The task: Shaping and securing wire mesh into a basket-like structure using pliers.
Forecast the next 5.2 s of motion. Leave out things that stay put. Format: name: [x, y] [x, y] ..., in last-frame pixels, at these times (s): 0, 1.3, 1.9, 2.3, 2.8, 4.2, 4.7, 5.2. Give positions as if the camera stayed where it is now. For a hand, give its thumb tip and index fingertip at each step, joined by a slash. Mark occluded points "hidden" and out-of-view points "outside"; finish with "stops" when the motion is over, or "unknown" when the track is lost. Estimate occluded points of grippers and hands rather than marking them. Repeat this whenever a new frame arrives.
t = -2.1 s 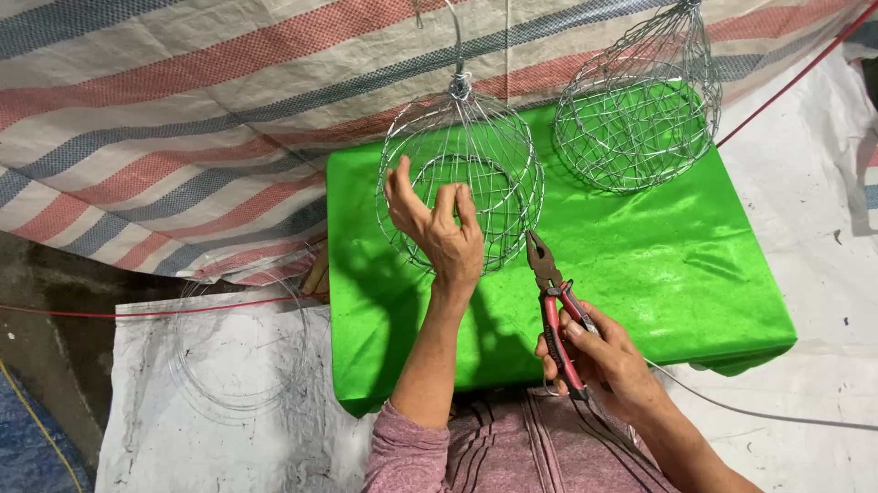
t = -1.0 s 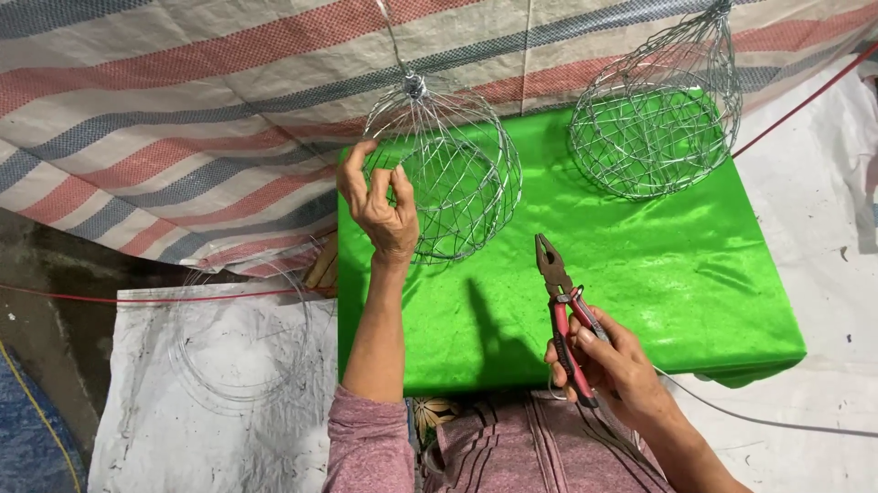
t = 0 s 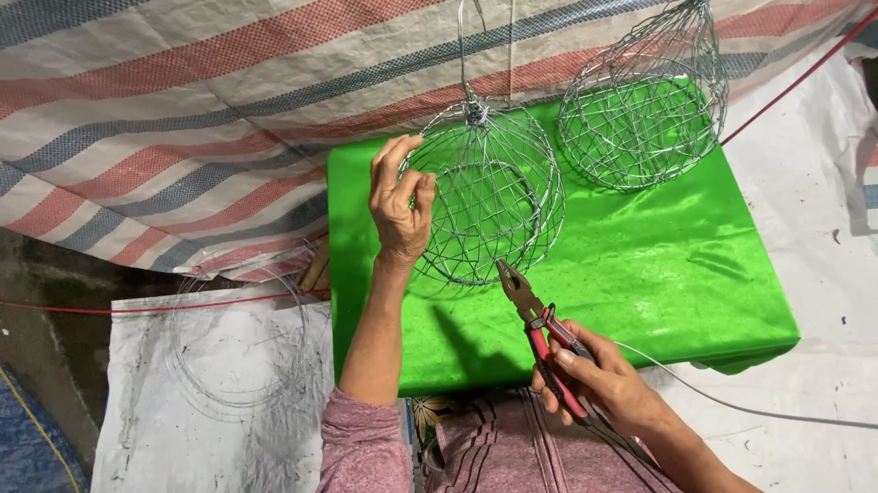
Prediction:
red-handled pliers: [538, 320] [491, 301] [487, 298] [487, 297] [504, 315] [493, 319] stops
left hand: [428, 174]/[429, 191] [445, 248]/[447, 253] [446, 250]/[448, 258] [451, 247]/[449, 256] [446, 249]/[446, 248] [456, 280]/[456, 270] stops
right hand: [557, 355]/[546, 351] [517, 335]/[498, 325] [512, 330]/[496, 322] [504, 325]/[486, 317] [525, 352]/[506, 339] [512, 348]/[492, 331] stops

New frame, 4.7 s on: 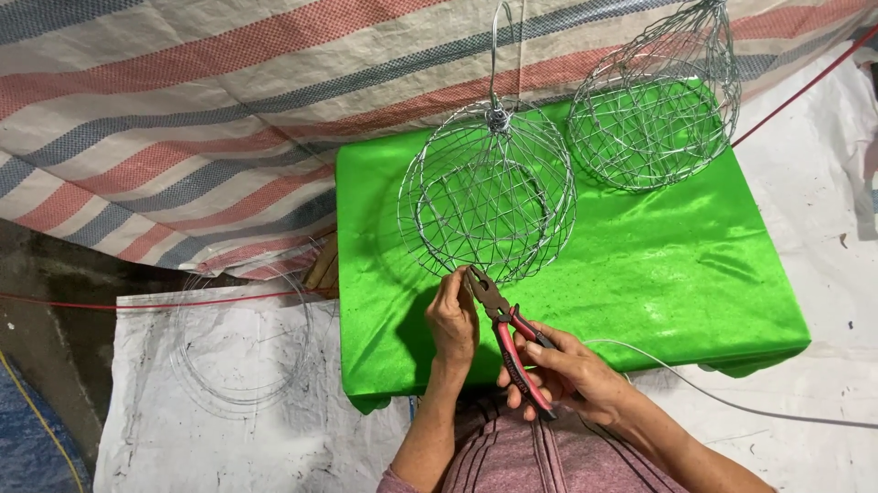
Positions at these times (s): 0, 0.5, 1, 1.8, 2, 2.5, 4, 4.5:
red-handled pliers: [505, 319] [501, 317] [505, 314] [518, 332] [527, 332] [514, 310] [533, 317] [560, 311]
left hand: [465, 283]/[461, 268] [467, 285]/[461, 270] [464, 283]/[460, 270] [463, 282]/[461, 267] [452, 286]/[446, 269] [474, 253]/[469, 246] [467, 262]/[468, 256] [458, 182]/[454, 178]
right hand: [527, 349]/[503, 329] [523, 347]/[500, 326] [530, 338]/[515, 335] [534, 364]/[526, 366] [543, 367]/[530, 365] [531, 345]/[513, 330] [553, 358]/[539, 349] [577, 352]/[559, 342]

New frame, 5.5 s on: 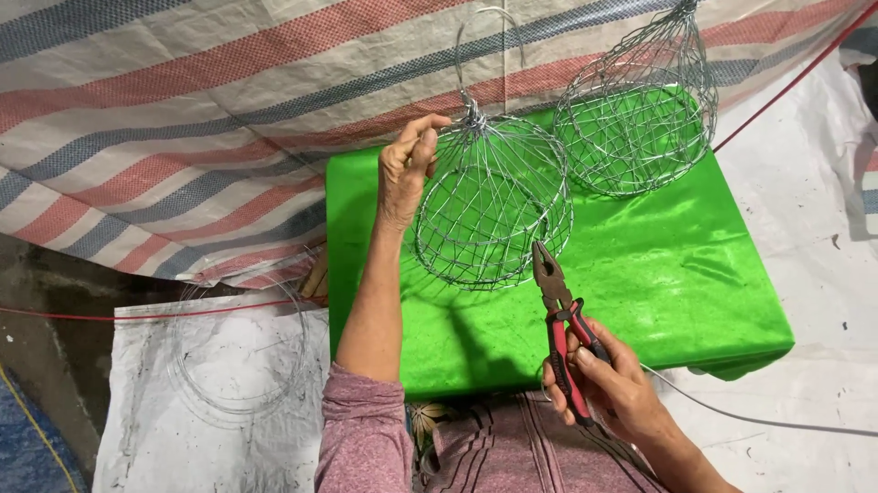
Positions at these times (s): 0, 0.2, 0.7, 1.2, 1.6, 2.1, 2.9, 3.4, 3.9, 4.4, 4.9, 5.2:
red-handled pliers: [561, 314] [557, 314] [533, 330] [525, 320] [526, 318] [528, 315] [539, 332] [522, 335] [521, 327] [516, 342] [501, 328] [500, 328]
left hand: [433, 134]/[440, 168] [428, 143]/[435, 169] [435, 263]/[436, 259] [481, 269]/[471, 260] [474, 263]/[471, 262] [470, 262]/[470, 264] [467, 279]/[462, 270] [474, 295]/[472, 284] [477, 289]/[476, 292] [453, 294]/[450, 284] [460, 282]/[462, 277] [461, 284]/[461, 276]
right hand: [576, 355]/[556, 335] [571, 354]/[559, 349] [553, 369]/[538, 361] [548, 359]/[530, 352] [549, 355]/[530, 350] [555, 347]/[526, 331] [556, 371]/[540, 357] [540, 373]/[525, 366] [540, 363]/[527, 353] [537, 375]/[522, 370] [520, 361]/[501, 343] [519, 358]/[504, 350]

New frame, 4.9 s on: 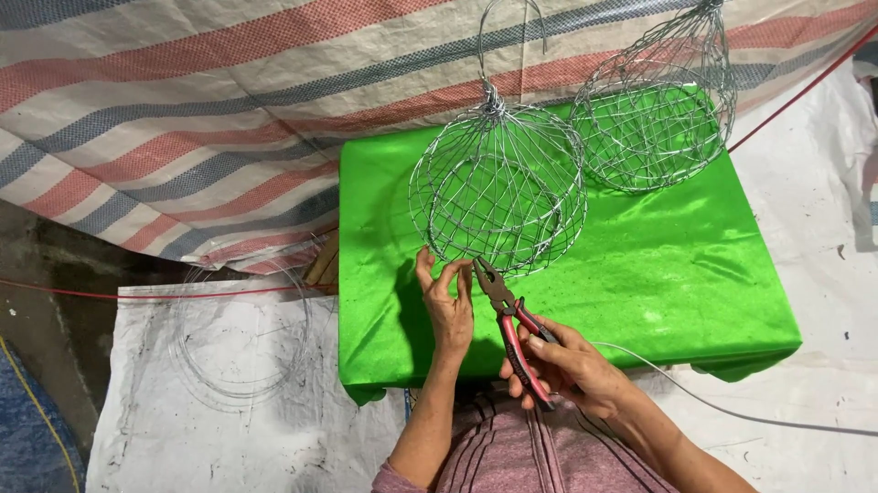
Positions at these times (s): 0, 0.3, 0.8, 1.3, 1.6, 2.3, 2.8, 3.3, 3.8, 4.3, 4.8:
wire mesh basket with hook: [498, 188] [499, 188] [497, 186] [498, 187] [499, 186] [515, 187] [528, 181] [522, 165] [519, 164] [523, 164] [514, 165]
red-handled pliers: [510, 312] [510, 311] [510, 306] [511, 314] [529, 333] [564, 335] [588, 336] [579, 347] [583, 346] [594, 343] [584, 300]
left hand: [469, 268]/[471, 264] [469, 270]/[470, 262] [471, 269]/[470, 264] [472, 268]/[474, 262] [453, 269]/[454, 263] [454, 194]/[458, 198] [449, 185]/[457, 199] [423, 132]/[443, 158] [451, 194]/[451, 185] [441, 253]/[451, 252] [479, 239]/[470, 224]
right hand: [528, 343]/[509, 327] [528, 341]/[512, 334] [529, 334]/[513, 327] [537, 342]/[512, 331] [546, 365]/[527, 355] [583, 365]/[565, 362] [610, 368]/[592, 366] [598, 380]/[577, 377] [596, 382]/[574, 370] [605, 380]/[586, 371] [594, 339]/[577, 328]

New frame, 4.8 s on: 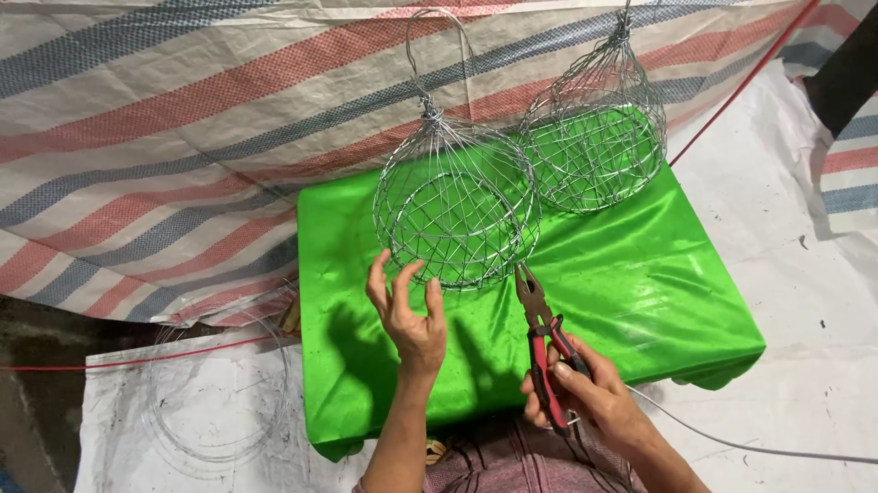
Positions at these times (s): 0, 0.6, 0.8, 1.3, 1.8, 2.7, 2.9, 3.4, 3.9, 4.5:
red-handled pliers: [543, 329] [532, 298] [533, 294] [536, 296] [532, 295] [522, 320] [520, 310] [549, 319] [557, 314] [574, 310]
left hand: [432, 278]/[422, 264] [458, 256]/[434, 253] [459, 255]/[437, 253] [440, 253]/[437, 258] [441, 252]/[439, 260] [444, 251]/[442, 257] [444, 252]/[443, 258] [434, 263]/[426, 255] [413, 226]/[417, 233] [354, 199]/[371, 214]
right hand: [555, 369]/[540, 358] [539, 337]/[526, 326] [539, 333]/[527, 316] [547, 336]/[527, 318] [544, 325]/[535, 326] [540, 354]/[525, 350] [534, 345]/[523, 342] [565, 353]/[550, 349] [568, 345]/[561, 342] [575, 333]/[573, 331]

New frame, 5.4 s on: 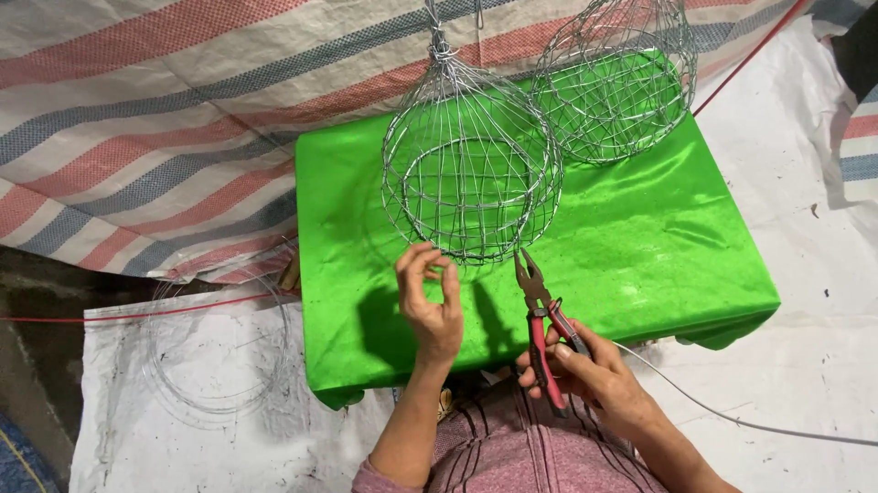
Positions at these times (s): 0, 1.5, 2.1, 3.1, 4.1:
red-handled pliers: [543, 312] [523, 309] [522, 307] [503, 323] [508, 311]
left hand: [444, 264]/[439, 256] [482, 260]/[468, 262] [482, 261]/[468, 262] [516, 335]/[540, 336] [519, 322]/[545, 321]
right hand: [557, 349]/[539, 337] [534, 341]/[518, 333] [534, 342]/[518, 326] [543, 256]/[561, 220] [512, 237]/[536, 220]

